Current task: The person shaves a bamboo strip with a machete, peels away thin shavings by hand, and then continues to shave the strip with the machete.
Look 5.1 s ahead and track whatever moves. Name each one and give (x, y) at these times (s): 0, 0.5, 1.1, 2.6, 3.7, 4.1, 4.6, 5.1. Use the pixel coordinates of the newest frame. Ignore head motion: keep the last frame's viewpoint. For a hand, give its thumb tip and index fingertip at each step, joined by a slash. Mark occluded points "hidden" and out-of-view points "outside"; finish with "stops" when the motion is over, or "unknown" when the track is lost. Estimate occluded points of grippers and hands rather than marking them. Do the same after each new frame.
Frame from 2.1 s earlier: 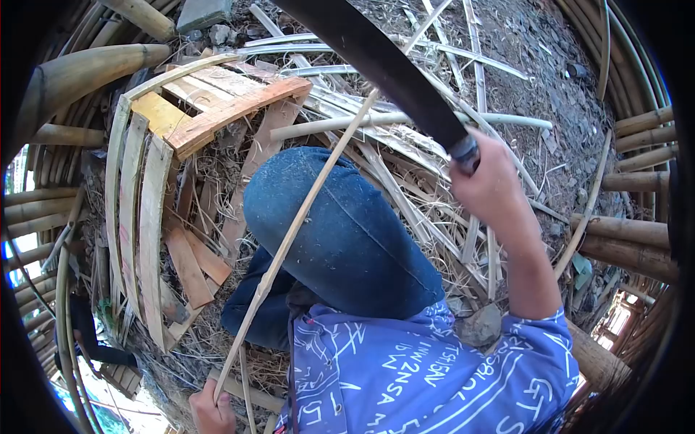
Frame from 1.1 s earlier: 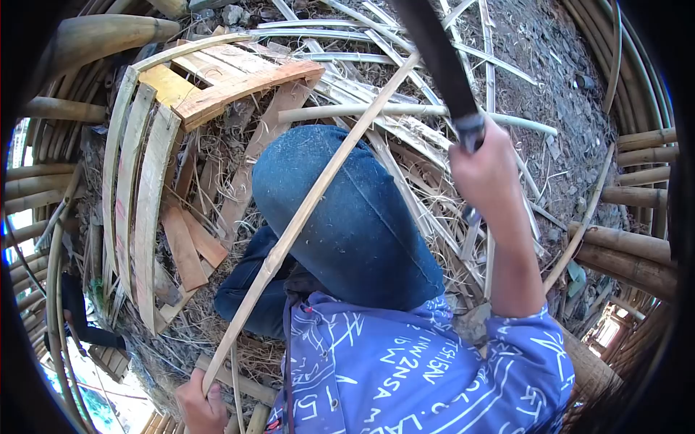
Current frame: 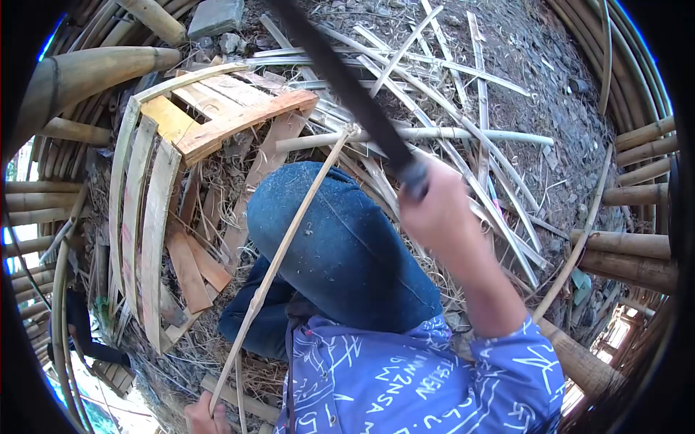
machete: (347, 92) (329, 101) (238, 166) (232, 194) (275, 181) (230, 218) (216, 242) (201, 274)
long bamboo strip: (306, 202) (315, 214) (307, 221) (292, 237) (278, 240) (274, 257) (272, 271) (254, 272)
left hand: (226, 410)/(212, 391) (226, 407)/(221, 391) (231, 406)/(224, 393) (245, 386)/(245, 394) (242, 375)/(243, 385) (244, 372)/(244, 385) (248, 368)/(251, 380) (246, 367)/(249, 375)
right hand: (414, 187)/(412, 173) (393, 203)/(385, 188) (383, 227)/(380, 208) (376, 249)/(370, 231) (362, 276)/(357, 260) (370, 278)/(359, 262) (348, 313)/(340, 299) (322, 341)/(311, 325)

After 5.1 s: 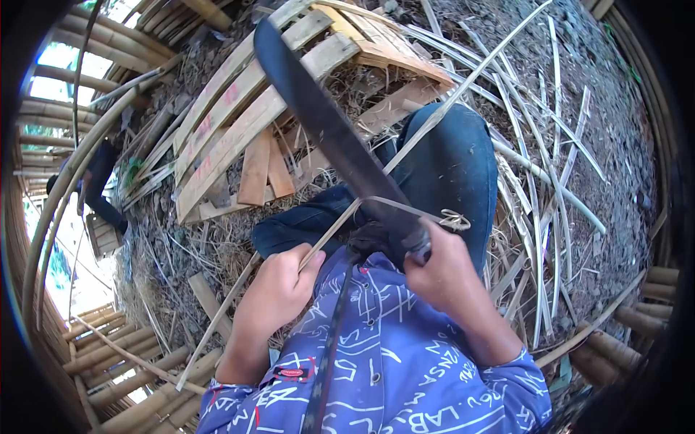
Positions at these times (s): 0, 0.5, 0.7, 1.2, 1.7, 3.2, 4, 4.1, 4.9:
machete: (339, 141) (297, 193) (370, 109) (407, 75) (464, 191) (561, 76) (554, 93) (519, 93) (570, 118)
long bamboo strip: (393, 165) (359, 164) (348, 158) (385, 156) (289, 106) (453, 134) (461, 140) (460, 149) (459, 158)
left hand: (321, 252)/(309, 267) (311, 232)/(304, 243) (304, 236)/(292, 248) (332, 248)/(319, 250) (293, 209)/(280, 215) (306, 215)/(296, 193) (298, 217)/(283, 205) (291, 223)/(277, 205) (262, 241)/(255, 228)
right hand: (417, 255)/(413, 237) (381, 270)/(379, 254) (382, 240)/(390, 226) (351, 223)/(375, 204) (399, 224)/(424, 216) (567, 151)/(570, 146) (551, 164)/(556, 152) (553, 170)/(556, 157) (564, 176)/(568, 166)

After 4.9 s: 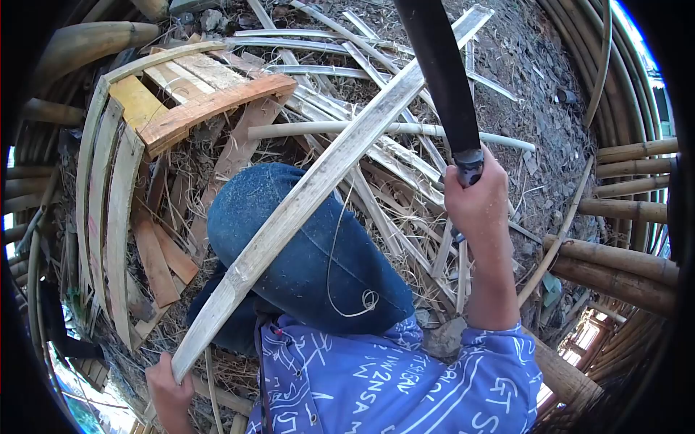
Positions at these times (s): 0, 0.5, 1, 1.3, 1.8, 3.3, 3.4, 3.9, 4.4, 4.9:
machete: (445, 78) (428, 71) (424, 73) (396, 81) (380, 86) (310, 124) (386, 97) (358, 104) (324, 126) (313, 96)
long bamboo strip: (324, 176) (313, 178) (300, 177) (292, 179) (286, 175) (283, 195) (285, 194) (277, 196) (269, 199) (219, 194)
left hand: (183, 366)/(171, 360) (185, 369)/(172, 364) (189, 378)/(172, 359) (192, 373)/(174, 361) (190, 375)/(175, 361) (193, 378)/(181, 366) (194, 378)/(182, 365) (200, 375)/(189, 364) (194, 380)/(184, 370) (176, 372)/(166, 364)
right hand: (458, 165)/(461, 146) (443, 154)/(443, 135) (432, 157)/(430, 140) (422, 158)/(424, 139) (421, 162)/(417, 142) (396, 203)/(392, 184) (402, 196)/(400, 175) (387, 196)/(388, 186) (379, 224)/(373, 203) (354, 227)/(351, 215)

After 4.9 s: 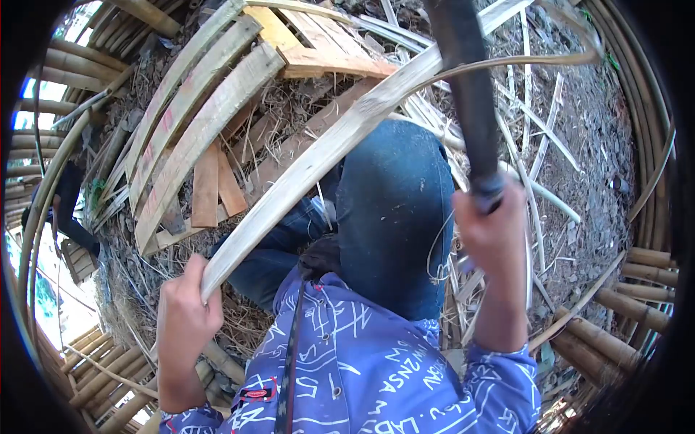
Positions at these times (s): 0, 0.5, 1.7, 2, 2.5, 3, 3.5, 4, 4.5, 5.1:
machete: (470, 92) (437, 78) (296, 111) (493, 48) (536, 8) (645, 121) (604, 144) (582, 139) (570, 125) (556, 123)
long bamboo strip: (347, 132) (360, 129) (286, 167) (272, 122) (356, 139) (402, 190) (405, 202) (401, 192) (386, 175) (377, 176)
left hand: (208, 282)/(205, 269) (216, 268)/(211, 253) (246, 237)/(233, 223) (230, 237)/(204, 237) (223, 258)/(203, 270) (210, 269)/(206, 273) (214, 286)/(195, 286) (202, 291)/(195, 286) (193, 298)/(193, 291) (186, 301)/(186, 294)
right hand: (463, 200)/(463, 190) (467, 213)/(466, 193) (372, 226)/(372, 214) (428, 202)/(442, 196) (458, 149)/(473, 147) (554, 198)/(565, 198) (563, 215)/(567, 218) (562, 213)/(570, 204) (554, 195)/(563, 187) (546, 202)/(550, 188)

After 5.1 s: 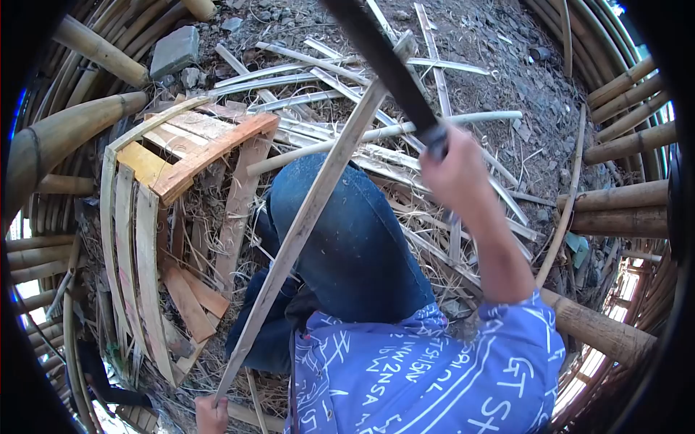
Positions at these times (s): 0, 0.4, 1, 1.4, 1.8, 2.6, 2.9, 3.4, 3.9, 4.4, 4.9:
machete: (391, 67) (352, 72) (321, 99) (364, 95) (340, 108) (320, 129) (291, 161) (327, 153) (326, 178) (320, 209) (325, 218)
long bamboo strip: (309, 212) (311, 209) (317, 217) (317, 222) (306, 227) (305, 230) (308, 238) (308, 247) (307, 263) (301, 269) (302, 294)
left hand: (226, 402)/(224, 396) (225, 404)/(224, 398) (229, 396)/(225, 405) (236, 397)/(234, 404) (232, 394)/(230, 400) (236, 396)/(230, 408) (236, 396)/(231, 406) (239, 393)/(235, 407) (247, 395)/(244, 410) (250, 398)/(247, 409) (256, 396)/(252, 409)
right hand: (433, 150)/(430, 132) (434, 141)/(430, 129) (416, 154)/(408, 141) (414, 164)/(409, 147) (419, 175)/(415, 151) (397, 199)/(392, 184) (392, 215)/(384, 194) (382, 228)/(380, 207) (383, 257)/(376, 227) (369, 271)/(364, 248) (363, 276)/(357, 261)

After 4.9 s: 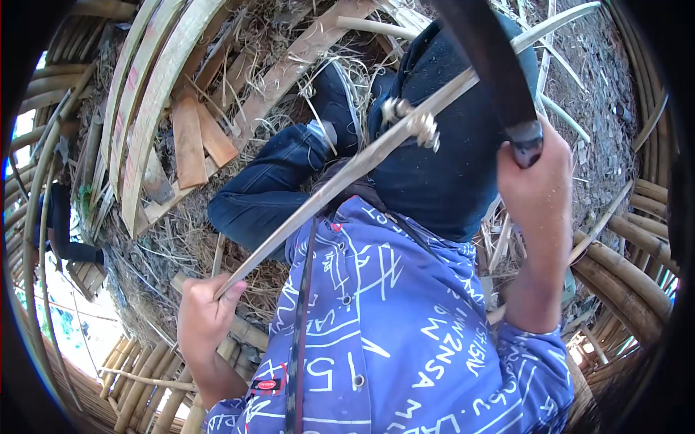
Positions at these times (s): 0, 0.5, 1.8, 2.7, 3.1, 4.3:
machete: (497, 67) (464, 83) (494, 5) (609, 46) (605, 41) outside
long bamboo strip: (375, 154) (363, 153) (367, 120) (394, 86) (376, 88) (376, 94)
left hand: (246, 276)/(228, 294) (248, 273)/(234, 290) (236, 250)/(223, 265) (185, 227)/(175, 226) (167, 234)/(160, 232) (159, 275)/(152, 270)
right hand: (501, 153)/(503, 132) (473, 174)/(477, 147) (485, 146)/(491, 133) (568, 93)/(571, 103) (591, 89)/(594, 91) (580, 92)/(582, 73)

